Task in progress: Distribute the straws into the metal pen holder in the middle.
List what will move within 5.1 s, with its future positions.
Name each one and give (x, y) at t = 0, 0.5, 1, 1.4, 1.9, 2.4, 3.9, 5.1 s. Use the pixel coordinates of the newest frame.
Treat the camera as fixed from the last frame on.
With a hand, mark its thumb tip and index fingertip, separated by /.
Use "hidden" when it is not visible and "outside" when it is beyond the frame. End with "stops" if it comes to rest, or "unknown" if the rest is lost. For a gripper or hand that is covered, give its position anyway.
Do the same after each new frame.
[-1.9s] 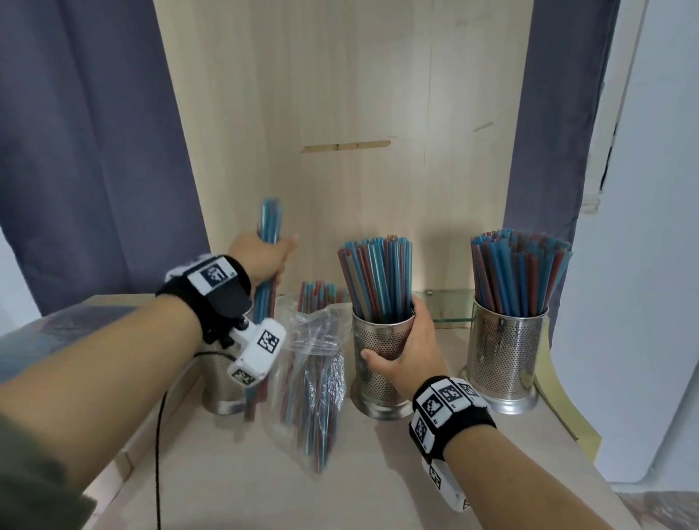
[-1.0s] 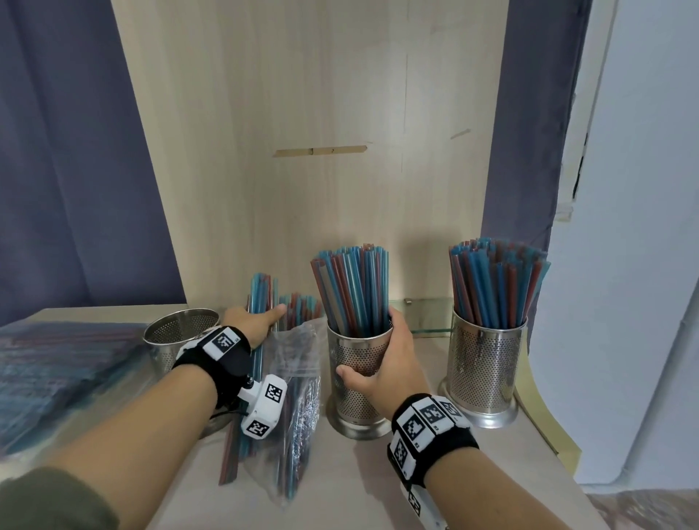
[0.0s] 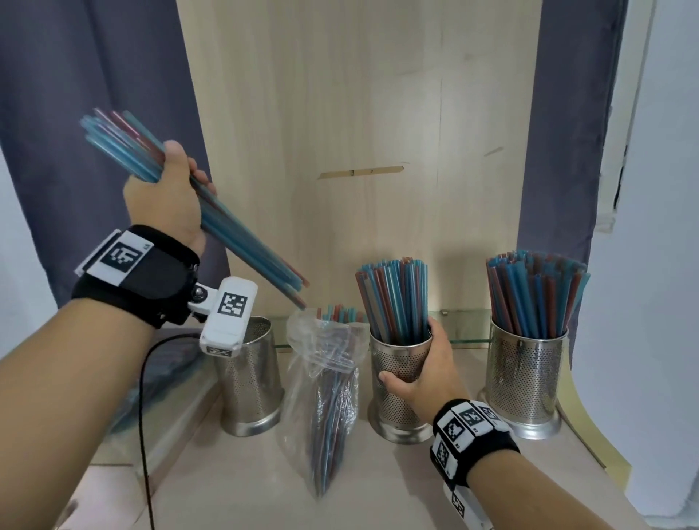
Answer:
bunch of mostly blue straws: (197, 205) (287, 228) (353, 283) (378, 292) (377, 298) (377, 298) hidden hidden
left hand: (173, 141)/(184, 157) (283, 174)/(264, 186) (348, 243)/(341, 248) (398, 267)/(368, 262) (289, 247)/(296, 256) (343, 345)/(319, 342) (397, 240)/(407, 240) (352, 344)/(331, 333)

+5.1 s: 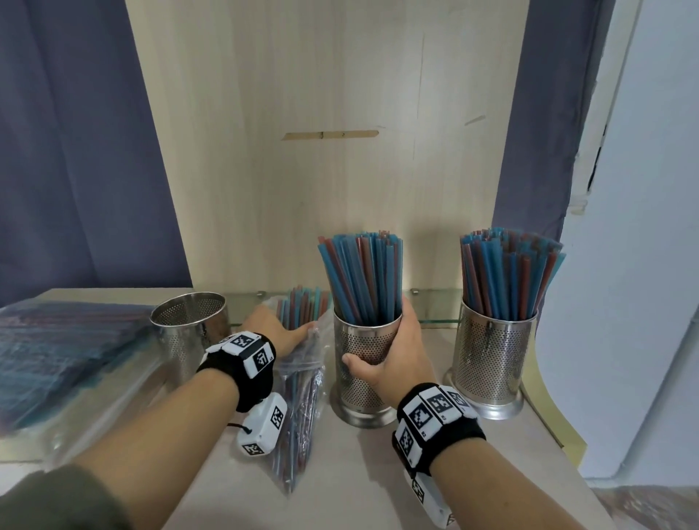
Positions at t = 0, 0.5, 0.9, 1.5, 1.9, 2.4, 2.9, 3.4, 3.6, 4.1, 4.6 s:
bunch of red and blue straws: hidden (295, 369) (301, 363) (278, 321) (259, 271) (238, 201) (226, 114) (320, 221) (336, 241) (359, 272) (351, 280)
left hand: (316, 323)/(295, 311) (309, 335)/(287, 315) (311, 327)/(300, 315) (293, 281)/(286, 289) (267, 229)/(276, 242) (241, 146)/(249, 172) (229, 14)/(233, 47) (317, 164)/(318, 177) (346, 201)/(339, 210) (382, 262)/(360, 246) (360, 258)/(329, 220)

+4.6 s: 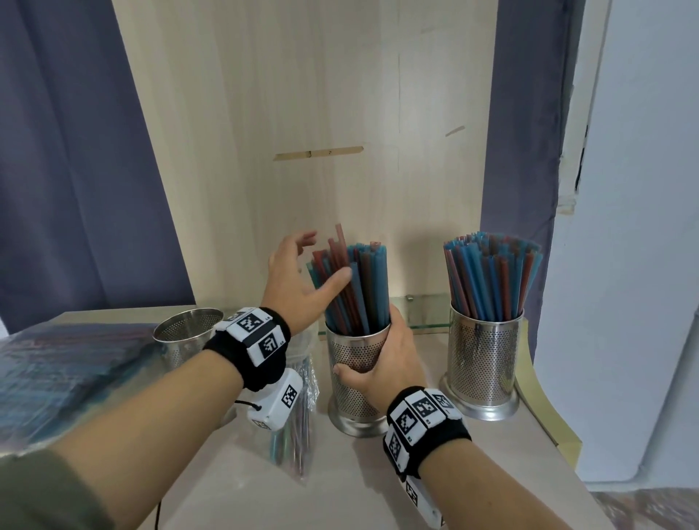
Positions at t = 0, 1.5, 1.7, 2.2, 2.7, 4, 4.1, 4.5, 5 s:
clear plastic bag: (289, 410) (284, 331) (284, 325) (282, 338) (263, 409) stops
bunch of green, blue and red straws: (293, 421) (263, 326) (266, 335) (267, 327) (197, 199) (330, 273) (332, 279) (333, 276) hidden
left hand: (344, 268)/(316, 234) (286, 313)/(234, 272) (295, 328)/(256, 291) (290, 286)/(294, 303) (192, 133)/(215, 157) (350, 239)/(336, 244) (354, 252)/(340, 250) (351, 256)/(321, 206) (347, 265)/(340, 220)

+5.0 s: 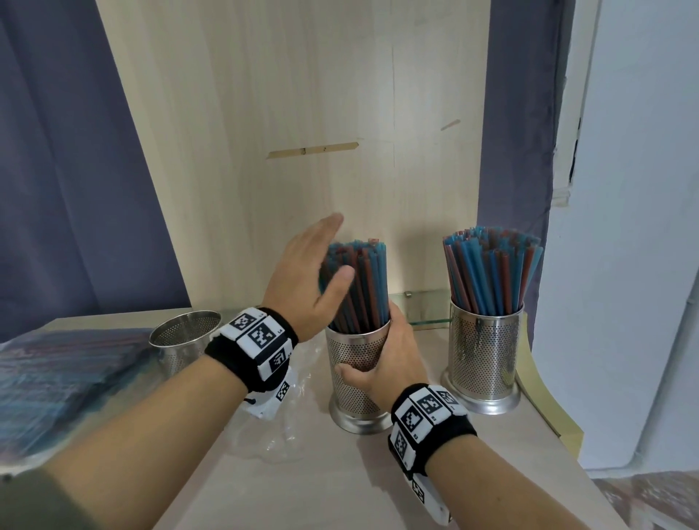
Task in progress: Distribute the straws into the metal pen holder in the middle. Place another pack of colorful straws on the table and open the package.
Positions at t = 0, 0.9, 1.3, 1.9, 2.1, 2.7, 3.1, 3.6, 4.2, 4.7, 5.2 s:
perforated metal pen holder: (358, 377) (359, 376) (360, 376) (443, 429) (521, 432) (533, 421) stops
empty perforated metal pen holder: (187, 345) (187, 345) (187, 345) (187, 345) (187, 345) (187, 345) (187, 345) (187, 345) (195, 377) (245, 381) (311, 390)
clear plastic bag: (271, 415) (271, 415) (255, 393) (266, 388) (270, 388) (295, 398) (288, 419) (276, 366) (344, 353) stops
left hand: (348, 263)/(338, 217) (307, 373)/(267, 314) (309, 408)/(281, 333) (305, 416)/(280, 341) (305, 416)/(279, 341) (312, 434)/(288, 338) (302, 432)/(290, 337) (292, 385)/(279, 327) (218, 339)/(171, 305) (265, 363)/(221, 302) (286, 421)/(272, 328)
right hand: (337, 369)/(382, 301) (337, 368)/(379, 304) (339, 367)/(384, 304) (425, 423)/(476, 341) (492, 420)/(562, 345) (315, 473)/(319, 364) (307, 441)/(321, 391) (284, 393)/(285, 320) (355, 360)/(350, 357) (336, 373)/(349, 332) (294, 375)/(329, 307)

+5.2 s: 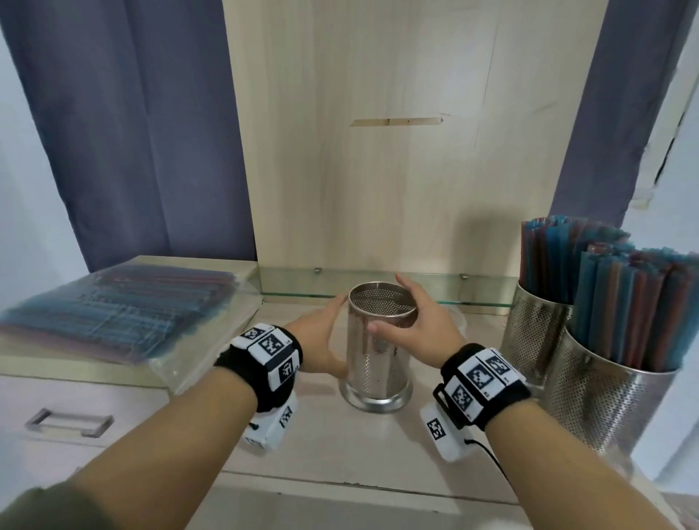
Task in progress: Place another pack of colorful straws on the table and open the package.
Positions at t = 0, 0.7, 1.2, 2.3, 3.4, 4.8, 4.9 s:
empty perforated metal pen holder: (379, 346) (433, 353) (432, 354) (422, 365) stops
full pack of colorful straws: (126, 311) (137, 307) (320, 230) (307, 345) (276, 339) (223, 360) (227, 357)
left hand: (351, 370)/(341, 287) (208, 302)/(222, 266) (299, 202)/(287, 154) (343, 230)/(333, 246) (327, 245)/(329, 240) (319, 241)/(322, 255) (320, 225)/(330, 247)
right hand: (367, 330)/(398, 275) (417, 330)/(459, 286) (415, 327)/(469, 277) (356, 239)/(350, 242) (348, 249)/(347, 275) (321, 236)/(327, 242) (321, 223)/(330, 235)

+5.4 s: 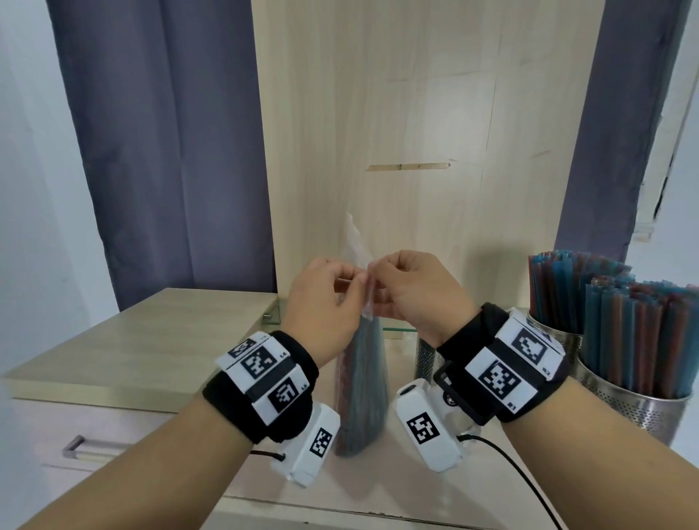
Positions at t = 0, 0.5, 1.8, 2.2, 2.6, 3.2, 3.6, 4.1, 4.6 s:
left hand: (365, 269)/(371, 282) (356, 264)/(363, 281) (357, 262)/(358, 267) (341, 252)/(347, 266) (333, 252)/(332, 249) (321, 263)/(333, 248) (345, 283)/(325, 262) (362, 325)/(334, 256) (327, 286)/(341, 301)
right hand: (368, 263)/(372, 275) (374, 271)/(367, 282) (366, 253)/(375, 270) (368, 259)/(370, 266) (369, 265)/(368, 263) (392, 270)/(375, 246) (359, 317)/(387, 259) (366, 331)/(373, 271) (389, 308)/(400, 294)

